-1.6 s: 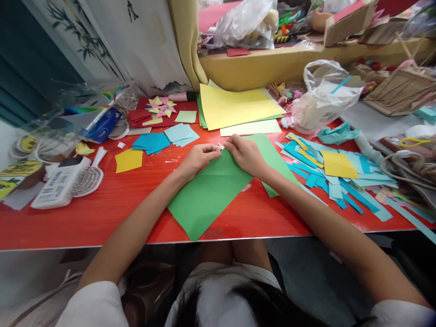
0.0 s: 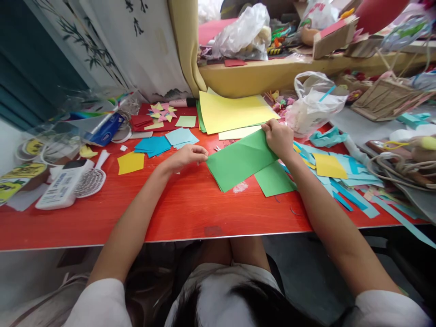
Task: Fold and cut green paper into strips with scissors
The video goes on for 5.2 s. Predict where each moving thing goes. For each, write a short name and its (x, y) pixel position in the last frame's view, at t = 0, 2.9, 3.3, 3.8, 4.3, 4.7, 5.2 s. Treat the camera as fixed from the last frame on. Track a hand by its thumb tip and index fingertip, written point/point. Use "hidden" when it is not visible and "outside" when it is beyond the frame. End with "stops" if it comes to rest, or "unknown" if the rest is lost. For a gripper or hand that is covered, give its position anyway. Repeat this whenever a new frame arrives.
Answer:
wide creased green paper sheet: (243, 159) (209, 183) (209, 183) (213, 172) (234, 185) (236, 178) (237, 180)
narrow green paper sheet: (275, 180) (275, 180) (259, 161) (236, 143) (212, 169) (214, 164) (215, 165)
left hand: (207, 161)/(206, 162) (213, 156)/(214, 159) (213, 154)/(213, 158) (201, 145)/(204, 148) (203, 145)/(198, 139) (196, 140)/(197, 136) (205, 145)/(201, 138)

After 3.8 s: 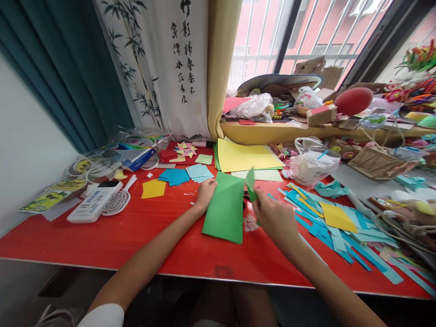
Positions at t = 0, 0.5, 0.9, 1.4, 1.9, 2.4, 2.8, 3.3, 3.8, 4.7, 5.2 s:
wide creased green paper sheet: (225, 207) (246, 222) (249, 216) (250, 218) (235, 195) (234, 204) (240, 196) (246, 198) (246, 198) (258, 206) (258, 217)
narrow green paper sheet: (251, 184) (228, 204) (230, 200) (231, 201) (211, 182) (214, 219) (222, 201) (231, 204) (231, 209) (239, 197) (239, 198)
left hand: (218, 181)/(219, 184) (220, 182)/(216, 176) (216, 177)/(216, 174) (223, 182)/(219, 176) (204, 165)/(203, 160) (231, 185)/(233, 180) (224, 179)/(223, 175) (230, 185)/(228, 183) (229, 181)/(227, 181) (226, 181)/(222, 184) (227, 182)/(224, 177)
right hand: (258, 200)/(255, 199) (240, 187)/(242, 178) (244, 187)/(239, 189) (246, 186)/(243, 191) (248, 188)/(243, 186) (243, 189)/(238, 183) (251, 183)/(247, 179) (253, 182)/(251, 181) (251, 183)/(251, 180) (253, 181)/(249, 180) (250, 183)/(248, 180)

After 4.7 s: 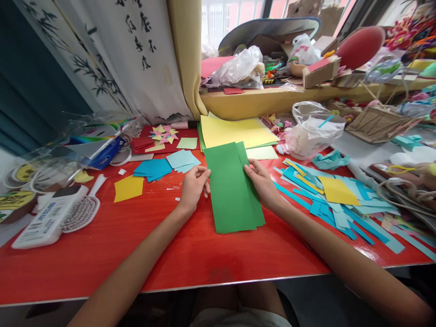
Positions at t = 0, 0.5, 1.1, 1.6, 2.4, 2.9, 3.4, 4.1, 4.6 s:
wide creased green paper sheet: (253, 195) (254, 208) (257, 211) (237, 197) (236, 197) (235, 198) (234, 194) (235, 180) (210, 155)
narrow green paper sheet: (230, 188) (231, 190) (232, 197) (236, 197) (235, 197) (234, 198) (233, 194) (234, 179) (209, 155)
left hand: (212, 169)/(208, 173) (214, 171)/(210, 164) (211, 170)/(208, 162) (209, 168)/(208, 158) (207, 166)/(206, 160) (206, 166)/(205, 159) (215, 173)/(214, 174) (219, 177)/(217, 163) (203, 167)/(203, 169)
right hand: (245, 165)/(241, 164) (241, 169)/(240, 164) (237, 173)/(234, 167) (238, 172)/(236, 167) (237, 172)/(235, 168) (237, 172)/(233, 171) (238, 171)/(233, 168) (244, 168)/(239, 164) (244, 171)/(244, 168)

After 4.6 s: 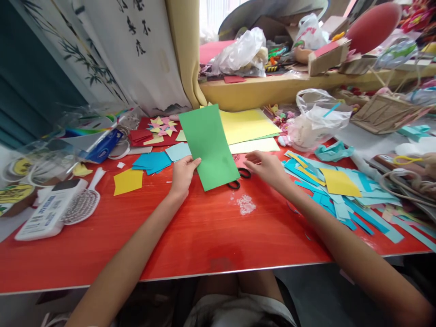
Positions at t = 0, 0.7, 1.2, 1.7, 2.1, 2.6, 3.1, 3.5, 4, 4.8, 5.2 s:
wide creased green paper sheet: (209, 147) (190, 135) (203, 140) (211, 142) (223, 152) (223, 153) (223, 152) (230, 149) (187, 110) (193, 117) (192, 116)
narrow green paper sheet: (208, 147) (188, 135) (202, 140) (210, 142) (222, 152) (223, 153) (222, 152) (229, 149) (186, 110) (192, 117) (192, 116)
black-handled scissors: (236, 177) (241, 172) (252, 157) (253, 157) (251, 159) (252, 159) (251, 159) (257, 155) (247, 165) (244, 170) (244, 171)
left hand: (203, 159)/(203, 161) (187, 150)/(186, 153) (197, 153)/(198, 155) (204, 156)/(205, 158) (213, 161)/(212, 164) (213, 161)/(213, 165) (213, 162)/(213, 165) (223, 173)/(224, 167) (199, 152)/(198, 147) stops
right hand: (244, 163)/(244, 160) (242, 179)/(244, 177) (245, 154)/(241, 154) (242, 157)/(239, 156) (239, 164)/(239, 159) (239, 165)/(241, 160) (240, 166)/(240, 159) (243, 163)/(246, 156) (236, 165)/(234, 168) (232, 171)/(234, 180) (232, 172)/(232, 180)

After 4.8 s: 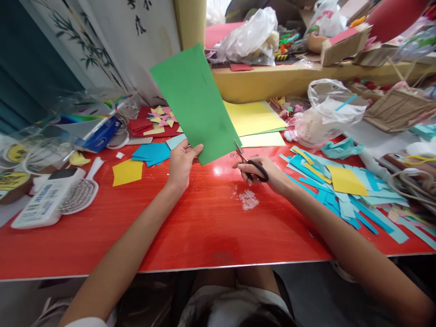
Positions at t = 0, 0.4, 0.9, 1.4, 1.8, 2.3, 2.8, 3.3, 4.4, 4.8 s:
wide creased green paper sheet: (198, 104) (196, 104) (195, 102) (198, 105) (201, 108) (206, 112) (210, 115) (214, 116) (224, 122) (224, 126)
narrow green paper sheet: (196, 104) (196, 104) (195, 102) (197, 105) (200, 108) (205, 112) (209, 115) (212, 116) (222, 122) (222, 126)
left hand: (204, 145)/(203, 138) (204, 145)/(204, 137) (203, 144)/(203, 137) (204, 145)/(205, 139) (206, 147)/(207, 139) (209, 150)/(210, 142) (213, 152)/(213, 144) (215, 153)/(216, 146) (220, 158)/(222, 150) (222, 159)/(224, 151)
right hand: (237, 165)/(238, 174) (237, 165)/(236, 174) (235, 167)/(245, 180) (234, 166)/(245, 181) (235, 166)/(245, 180) (235, 166)/(245, 181) (236, 163)/(246, 179) (238, 161)/(247, 178) (244, 156)/(248, 176) (245, 157)/(249, 174)

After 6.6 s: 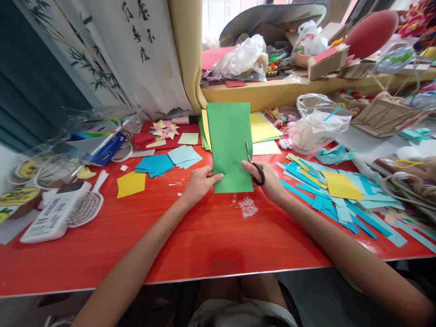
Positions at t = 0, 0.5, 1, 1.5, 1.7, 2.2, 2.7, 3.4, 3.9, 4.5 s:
wide creased green paper sheet: (230, 147) (230, 147) (233, 150) (228, 147) (216, 144) (243, 165) (216, 168) (220, 170) (224, 173) (225, 173)
narrow green paper sheet: (230, 147) (229, 147) (232, 150) (227, 147) (215, 144) (240, 165) (215, 168) (219, 170) (224, 173) (224, 173)
black-handled scissors: (253, 167) (252, 167) (254, 167) (253, 166) (258, 162) (273, 154) (263, 160) (247, 175) stops
left hand: (225, 175)/(227, 167) (225, 174)/(227, 166) (228, 178)/(229, 168) (223, 172)/(224, 166) (216, 167)/(217, 161) (232, 189)/(235, 182) (220, 170)/(217, 163) (224, 172)/(223, 166) (228, 175)/(226, 167) (229, 176)/(227, 167)
right hand: (244, 162)/(252, 178) (241, 166)/(248, 177) (242, 163)/(252, 176) (241, 162)/(249, 176) (247, 157)/(248, 166) (255, 156)/(254, 150) (250, 158)/(251, 165) (235, 174)/(247, 191) (237, 171)/(245, 187) (235, 175)/(250, 184)

